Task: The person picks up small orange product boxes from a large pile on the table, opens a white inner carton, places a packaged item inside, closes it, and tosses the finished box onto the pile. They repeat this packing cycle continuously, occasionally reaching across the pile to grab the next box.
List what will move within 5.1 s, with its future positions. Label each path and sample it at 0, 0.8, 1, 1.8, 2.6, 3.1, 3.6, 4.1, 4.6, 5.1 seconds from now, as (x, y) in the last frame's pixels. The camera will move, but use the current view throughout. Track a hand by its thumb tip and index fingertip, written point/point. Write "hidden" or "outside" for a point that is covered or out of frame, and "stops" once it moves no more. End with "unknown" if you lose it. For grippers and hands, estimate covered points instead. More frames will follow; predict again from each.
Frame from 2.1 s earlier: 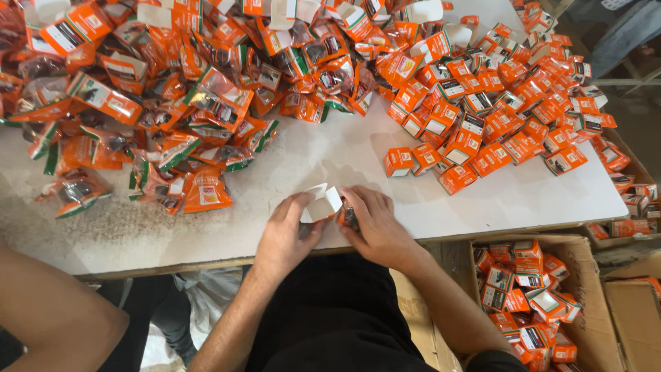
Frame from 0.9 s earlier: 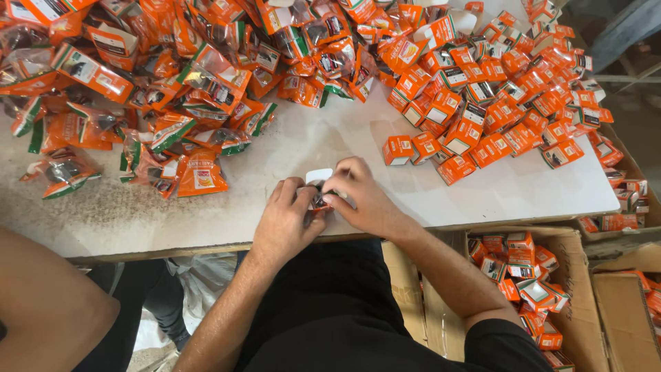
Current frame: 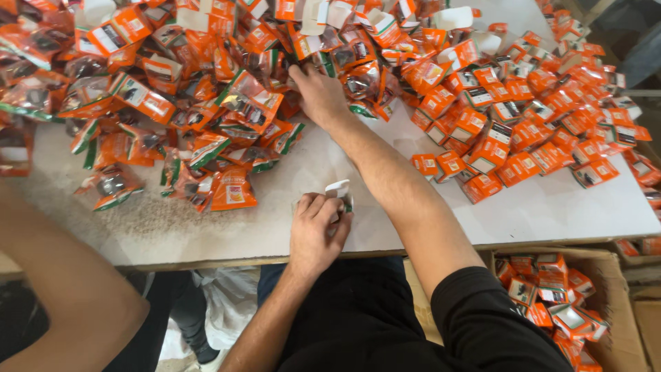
small orange carton: (339, 199) (339, 205) (337, 201) (339, 221) (335, 222) (408, 159) (449, 148) stops
small orange carton: (424, 165) (424, 165) (424, 165) (424, 165) (424, 165) (429, 165) (468, 153) stops
left hand: (347, 217)/(342, 209) (337, 208)/(319, 195) (337, 207)/(322, 188) (338, 236)/(334, 212) (322, 249)/(329, 230) (410, 188)/(403, 151) (458, 148)/(448, 100) (353, 121)/(348, 99) outside (311, 38)/(294, 18)
right hand: (296, 89)/(288, 68) (385, 206)/(378, 188) (355, 219)/(348, 195) (347, 234)/(344, 210) (349, 241)/(340, 230) (410, 184)/(454, 136) (445, 165)/(473, 128) (352, 108)/(367, 65) (316, 10)/outside (312, 50)/(305, 40)

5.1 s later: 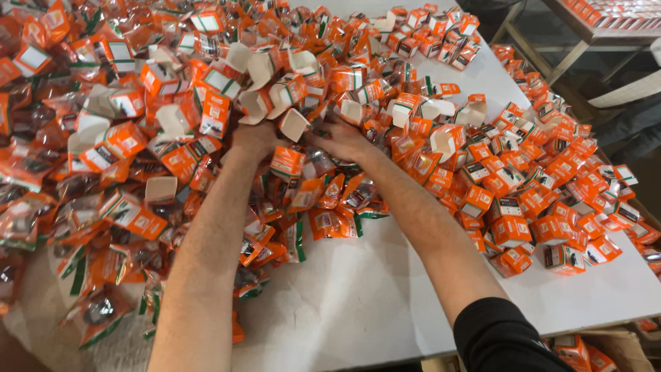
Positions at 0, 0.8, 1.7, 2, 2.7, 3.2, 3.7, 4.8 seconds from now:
small orange carton: hidden hidden (256, 239) (264, 206) (357, 344) (347, 366) (345, 334) (351, 331)
orange and green plastic pouch: hidden hidden hidden (342, 269) (380, 326) (375, 358) (373, 330) hidden
left hand: (304, 141)/(287, 121) (267, 217)/(274, 177) (266, 270)/(233, 257) (281, 222)/(261, 213) (353, 366)/(344, 342) outside/(325, 367) (329, 364)/(335, 344) (348, 354)/(351, 318)
right hand: (305, 147)/(298, 135) (303, 185)/(299, 155) (311, 259)/(287, 241) (346, 290)/(330, 269) (366, 337)/(372, 319) outside/(364, 329) (363, 321)/(361, 310) (363, 360)/(347, 336)

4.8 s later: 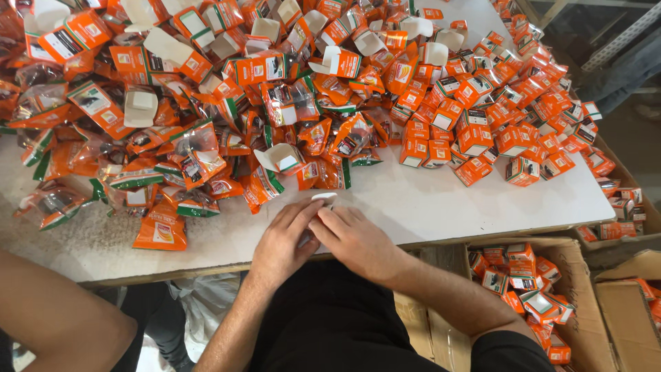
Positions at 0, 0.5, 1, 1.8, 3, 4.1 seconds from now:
small orange carton: (283, 159) (283, 159) (283, 159) (283, 159) (299, 182) (311, 216)
orange and green plastic pouch: (261, 187) (261, 187) (261, 187) (261, 187) (324, 210) (347, 235)
left hand: (316, 238)/(319, 201) (322, 236)/(313, 202) (318, 236)/(319, 219) (319, 239)/(304, 223) (312, 237)/(318, 221) (296, 248)/(314, 214)
right hand: (330, 241)/(314, 218) (329, 233)/(321, 212) (333, 227)/(339, 201) (328, 228)/(316, 208) (364, 202)/(366, 178) (330, 229)/(328, 214)

